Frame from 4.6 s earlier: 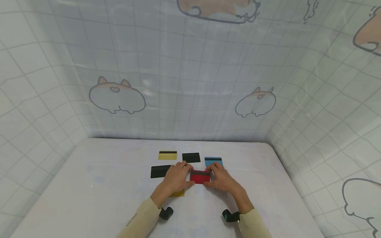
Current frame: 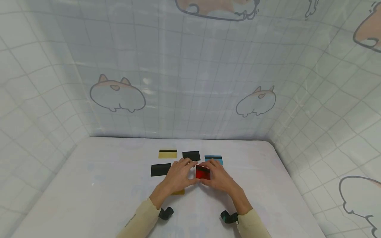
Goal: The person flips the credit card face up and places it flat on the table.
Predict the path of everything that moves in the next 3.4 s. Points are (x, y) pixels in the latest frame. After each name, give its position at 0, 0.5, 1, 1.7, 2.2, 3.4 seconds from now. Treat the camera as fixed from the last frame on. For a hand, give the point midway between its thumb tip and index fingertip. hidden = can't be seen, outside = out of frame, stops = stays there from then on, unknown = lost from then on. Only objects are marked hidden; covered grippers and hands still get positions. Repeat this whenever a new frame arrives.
right hand: (194, 175) (196, 174) (197, 173) (198, 171) (197, 168) (198, 166)

